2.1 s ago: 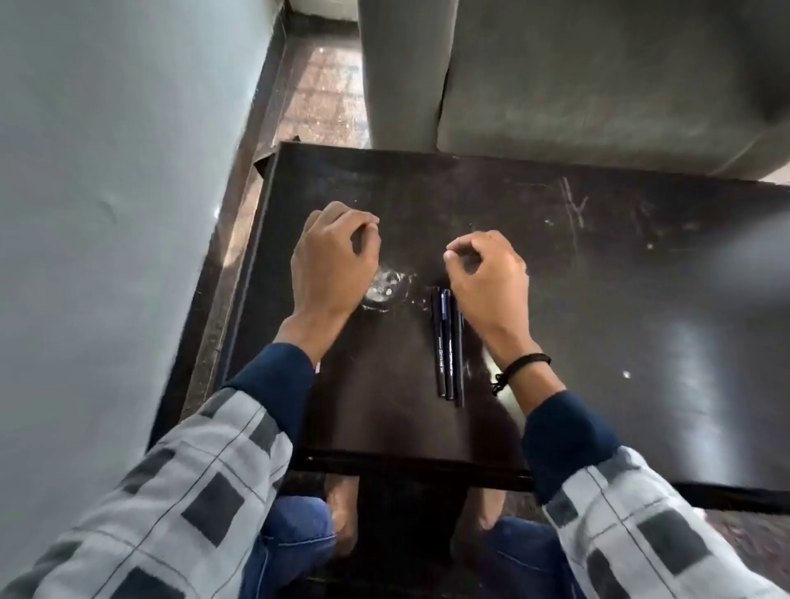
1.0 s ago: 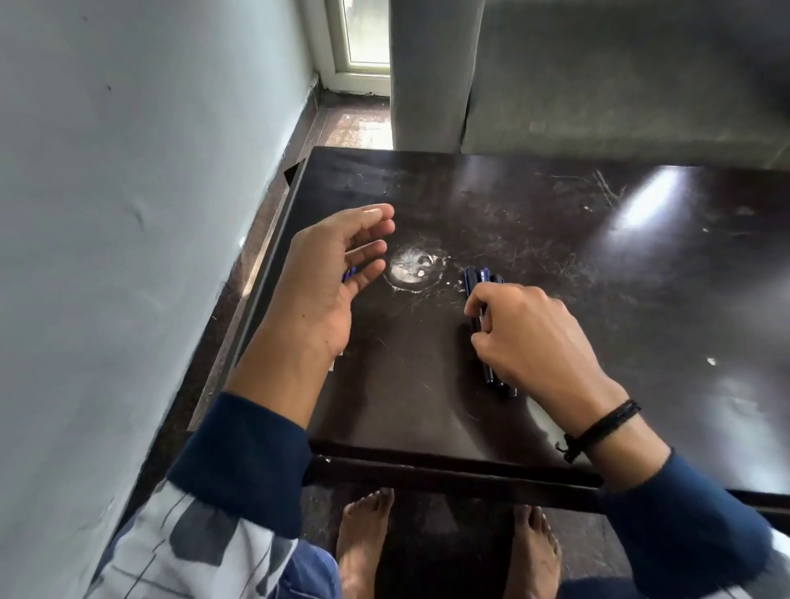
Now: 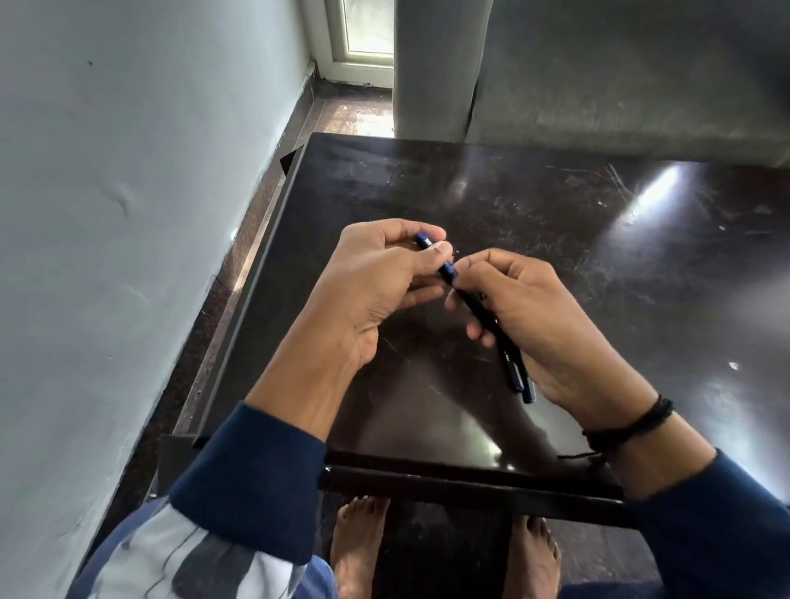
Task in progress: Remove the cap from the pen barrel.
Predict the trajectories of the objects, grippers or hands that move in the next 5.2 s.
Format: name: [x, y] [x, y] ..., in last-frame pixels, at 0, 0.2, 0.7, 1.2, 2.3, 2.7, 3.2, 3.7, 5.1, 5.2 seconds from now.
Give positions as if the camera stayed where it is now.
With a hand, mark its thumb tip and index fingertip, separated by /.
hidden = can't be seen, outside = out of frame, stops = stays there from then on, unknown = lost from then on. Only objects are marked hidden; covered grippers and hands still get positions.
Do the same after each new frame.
black pen barrel: [484, 319] [448, 276] [430, 276] [460, 314] [432, 292] [431, 290] [428, 289] [426, 287] [416, 282] [416, 283]
black pen cap: [434, 254] [425, 252] [409, 250] [399, 295] [403, 326] stops
black pen grip with blue tip: hidden hidden hidden [460, 251] [448, 292] [446, 292] [443, 282] [452, 284] [447, 279] [447, 281]
left hand: [443, 251]/[444, 238] [429, 255]/[436, 231] [412, 247]/[419, 227] [416, 310]/[403, 285] [440, 287]/[429, 311] [442, 288]/[449, 300] [439, 283]/[441, 295] [438, 298]/[441, 288] [436, 296]/[436, 276] [435, 298]/[434, 278]
right hand: [457, 279]/[446, 282] [445, 271]/[443, 274] [427, 273]/[420, 272] [452, 267]/[442, 265] [445, 278]/[454, 292] [442, 283]/[450, 288] [444, 274]/[449, 281] [460, 256]/[458, 282] [460, 277]/[460, 271] [460, 265]/[460, 268]

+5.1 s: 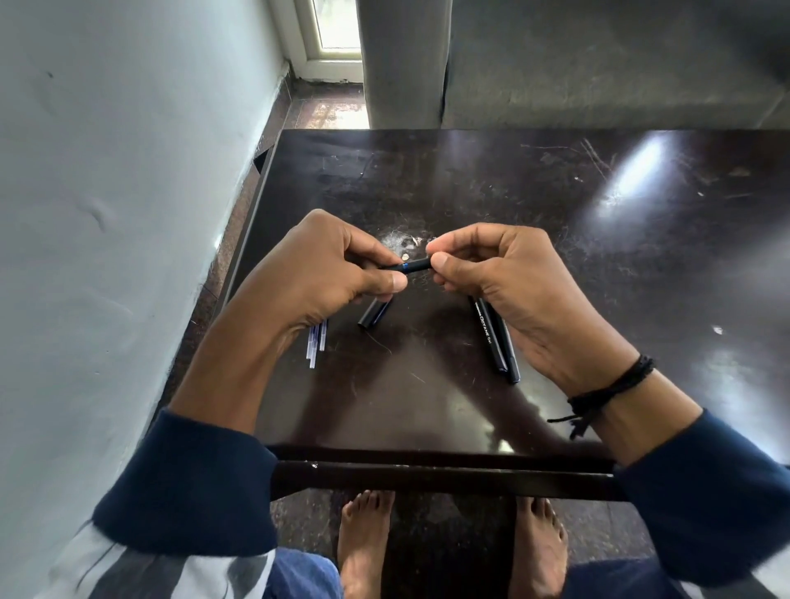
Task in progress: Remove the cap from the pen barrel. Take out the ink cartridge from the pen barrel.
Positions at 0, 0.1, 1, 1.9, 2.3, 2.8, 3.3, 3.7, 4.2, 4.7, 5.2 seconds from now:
black pen barrel: [390, 269] [390, 270] [389, 275] [390, 273] [390, 275] [391, 276] [383, 268] [373, 262] [373, 262] [405, 266] [414, 265]
black pen grip with blue tip: [420, 264] [420, 265] [419, 272] [428, 268] [429, 269] [428, 272] [451, 254] [481, 265] [442, 299] [446, 306] [446, 306]
blue ink cartridge: hidden hidden hidden hidden hidden hidden [415, 262] [404, 248] [405, 246] [438, 246] [469, 231]
left hand: [409, 282]/[408, 262] [408, 284]/[407, 264] [407, 289]/[408, 269] [406, 288]/[407, 267] [406, 289]/[407, 268] [406, 291]/[409, 273] [395, 273]/[404, 267] [383, 258]/[391, 262] [382, 258]/[393, 258] [413, 267]/[428, 265] [418, 269]/[430, 269]
right hand: [433, 261]/[432, 254] [431, 249]/[432, 252] [425, 266]/[424, 270] [419, 272]/[420, 266] [416, 271]/[418, 266] [418, 274]/[419, 271] [452, 251]/[459, 231] [456, 265]/[488, 226] [440, 311]/[449, 278] [431, 250]/[427, 259] [462, 230]/[458, 231]

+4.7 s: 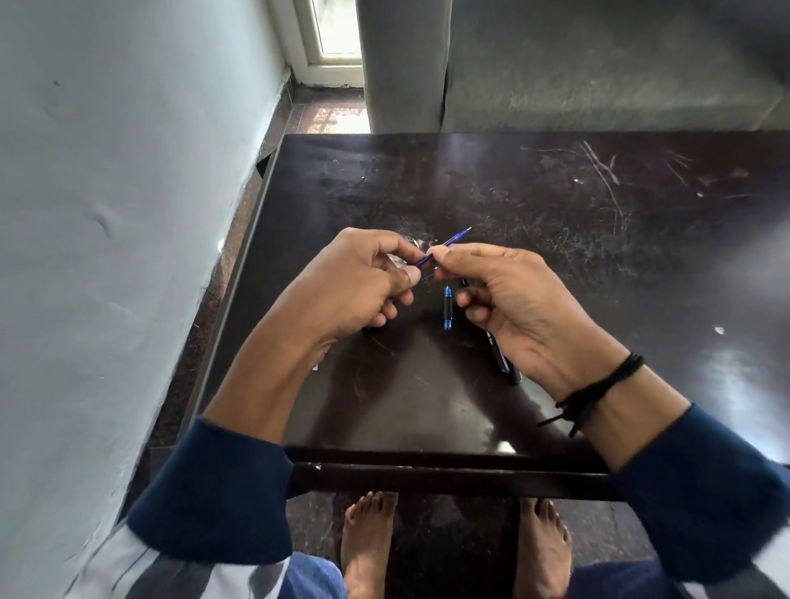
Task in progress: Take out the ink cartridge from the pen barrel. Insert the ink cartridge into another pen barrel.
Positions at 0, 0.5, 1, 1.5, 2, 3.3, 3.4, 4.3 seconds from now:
black pen barrel: [406, 268] [415, 267] [390, 264] [340, 243] [296, 240] [300, 259] [308, 266] [330, 284]
blue ink cartridge: [439, 248] [469, 233] [533, 281] [505, 306] stops
blue ink cartridge: [326, 341] [326, 341] [326, 341] [326, 341] [326, 341] [341, 287] [331, 301] [368, 285]
left hand: [415, 269]/[430, 266] [419, 270]/[432, 270] [397, 266]/[401, 264] [344, 247]/[352, 241] [305, 244]/[313, 239] [311, 265]/[323, 253] [318, 272]/[330, 262] [335, 278]/[341, 284]
right hand: [432, 252]/[429, 260] [462, 232]/[459, 233] [525, 271]/[533, 267] [525, 257]/[516, 263] [349, 312]/[334, 312] [348, 318]/[325, 314] [353, 299]/[331, 293] [342, 289]/[350, 278]

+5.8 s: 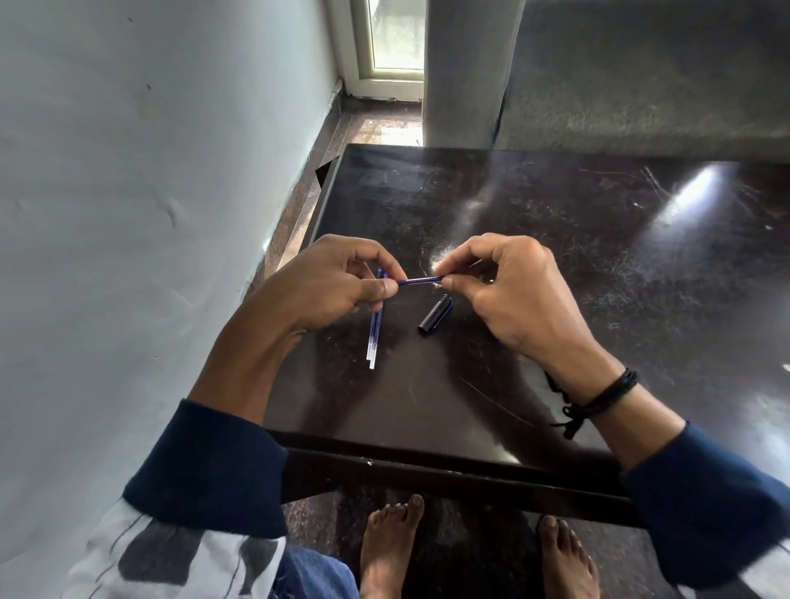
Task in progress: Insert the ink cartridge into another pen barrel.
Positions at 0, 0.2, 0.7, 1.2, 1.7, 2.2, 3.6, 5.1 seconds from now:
black pen barrel: [391, 284] [402, 286] stops
black pen grip with blue tip: hidden hidden hidden [503, 325] [502, 316] [480, 270] [445, 277] [429, 284]
left hand: [395, 286]/[404, 285] [402, 290]/[414, 286] [402, 290]/[414, 286] [405, 280]/[424, 277] [406, 284]/[424, 280] [408, 283]/[428, 281] [417, 285]/[432, 273] [414, 292]/[423, 280]
right hand: [445, 281]/[438, 276] [431, 284]/[430, 280] [440, 286]/[435, 281] [450, 282]/[453, 261] [493, 319]/[486, 301] [483, 263]/[488, 253] [451, 278]/[462, 266] [438, 286]/[442, 283]

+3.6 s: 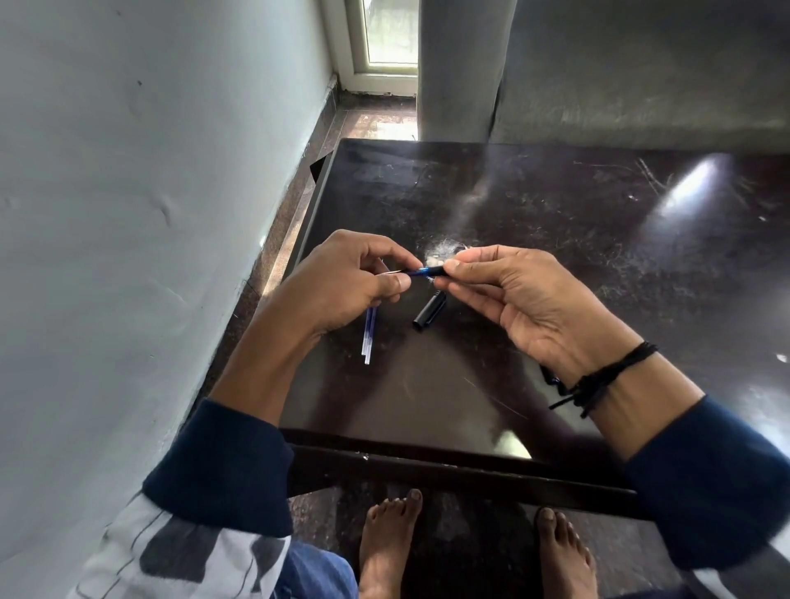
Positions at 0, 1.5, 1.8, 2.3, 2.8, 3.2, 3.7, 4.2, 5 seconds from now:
black pen grip with blue tip: [438, 270] [423, 278] [423, 280] [420, 282] [424, 283] [427, 284] [421, 282] [438, 277] [427, 283]
right hand: [446, 271]/[456, 260] [432, 280]/[436, 277] [434, 277]/[437, 289] [424, 285]/[428, 286] [427, 278]/[433, 294] [426, 272]/[434, 298] [422, 281]/[429, 288] [430, 287]/[431, 278] [429, 276]/[439, 285]

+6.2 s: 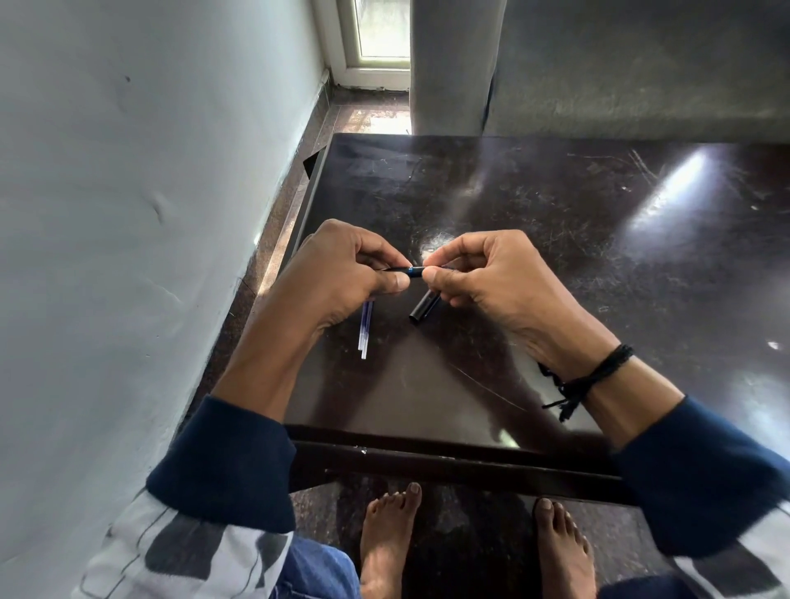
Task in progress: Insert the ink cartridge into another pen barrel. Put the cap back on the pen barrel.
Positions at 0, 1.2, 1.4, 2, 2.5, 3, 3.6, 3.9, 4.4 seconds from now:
black pen barrel: [395, 270] [393, 270] [396, 272] [393, 269] [375, 253] [366, 246] [381, 257] [382, 260] [389, 267]
black pen cap: [426, 305] [426, 305] [426, 305] [426, 305] [426, 305] [430, 313] [466, 253] [465, 256] [453, 261]
black pen grip with blue tip: [418, 272] [422, 271] [425, 272] [422, 270] [424, 250] [406, 238] [414, 253] [418, 257] hidden
left hand: [410, 280]/[414, 267] [409, 281]/[412, 267] [412, 283]/[415, 268] [410, 280]/[415, 263] [403, 260]/[409, 241] [384, 253]/[387, 239] [394, 267]/[397, 252] [397, 270]/[399, 255] [399, 276]/[403, 262]
right hand: [424, 273]/[429, 275] [425, 252]/[431, 279] [429, 250]/[433, 286] [426, 251]/[433, 277] [443, 225]/[445, 262] [435, 315]/[423, 302] [462, 266]/[468, 250] [461, 267]/[465, 252] [447, 266]/[447, 256]

